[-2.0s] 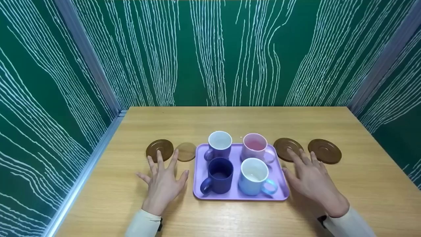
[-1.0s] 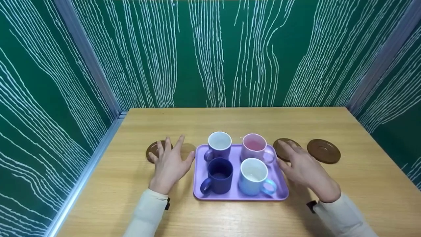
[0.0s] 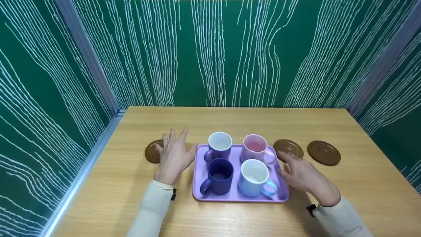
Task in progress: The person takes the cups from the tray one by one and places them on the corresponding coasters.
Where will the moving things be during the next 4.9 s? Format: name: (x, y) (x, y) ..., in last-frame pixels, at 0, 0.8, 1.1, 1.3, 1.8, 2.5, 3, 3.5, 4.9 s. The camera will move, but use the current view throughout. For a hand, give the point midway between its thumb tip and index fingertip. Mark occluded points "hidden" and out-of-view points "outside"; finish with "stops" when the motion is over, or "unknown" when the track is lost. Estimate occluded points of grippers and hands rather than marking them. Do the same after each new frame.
small light wooden coaster: (187, 150) (187, 150) (187, 150) (187, 150) (185, 151) (185, 151) (186, 150) (187, 147) (193, 135)
left hand: (200, 134) (199, 143) (201, 147) (201, 149) (203, 150) (204, 149) (203, 150) (204, 147) (207, 137)
right hand: (286, 159) (282, 174) (283, 175) (284, 175) (285, 176) stops

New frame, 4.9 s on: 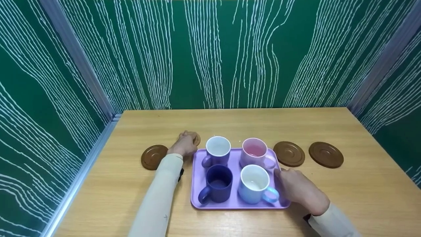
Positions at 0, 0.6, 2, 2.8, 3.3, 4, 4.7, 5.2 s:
small light wooden coaster: (190, 140) (197, 137) (206, 136) stops
left hand: (204, 141) (208, 141) (217, 141) (201, 130) (203, 146) (205, 172) (205, 176) (204, 176)

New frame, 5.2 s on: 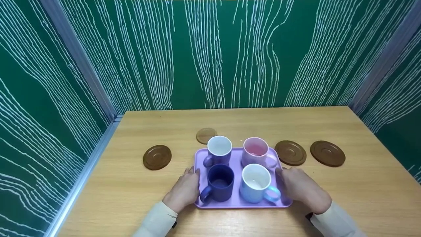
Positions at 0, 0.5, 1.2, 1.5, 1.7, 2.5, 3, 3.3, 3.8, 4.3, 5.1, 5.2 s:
dark brown round coaster: (290, 153) (290, 153) (290, 153) (290, 153) (290, 153) (290, 152) (290, 152) (290, 151) (291, 147) (289, 142) (283, 136) (282, 136)
right hand: (288, 180) (290, 181) (295, 158) (299, 148) (299, 146) (290, 149) (287, 150) (288, 150) (288, 143) (287, 138) (283, 133) (282, 133)

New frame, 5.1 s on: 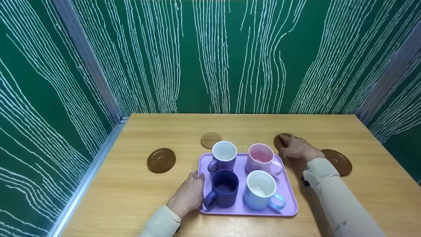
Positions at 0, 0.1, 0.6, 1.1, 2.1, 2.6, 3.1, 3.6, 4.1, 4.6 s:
dark brown round coaster: (288, 144) (287, 143) (280, 140) (272, 139) (263, 139) stops
right hand: (288, 140) (287, 140) (281, 138) (274, 138) (267, 140) (271, 137) (286, 130) (294, 140) (295, 159) (293, 178)

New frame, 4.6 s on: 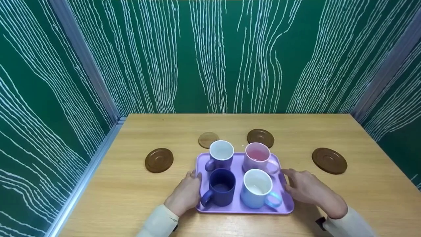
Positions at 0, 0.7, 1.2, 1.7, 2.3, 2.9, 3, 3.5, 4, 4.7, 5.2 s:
left hand: (209, 179) (208, 179) (208, 179) (208, 179) (208, 178) (199, 163) (195, 158) (182, 151) (179, 154) (177, 156) (179, 153)
right hand: (290, 176) (288, 184) stops

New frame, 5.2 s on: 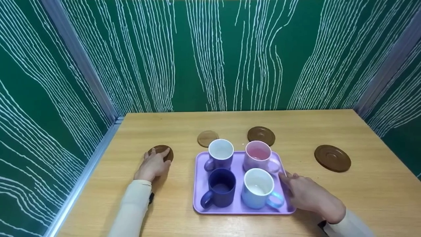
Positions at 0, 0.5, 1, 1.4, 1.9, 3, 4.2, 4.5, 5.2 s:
dark brown round coaster: (159, 157) (161, 152) (163, 148) (164, 144) (165, 142) stops
left hand: (177, 153) (178, 149) (179, 145) (180, 142) (181, 140) (182, 138) (195, 141) (204, 160) (210, 178)

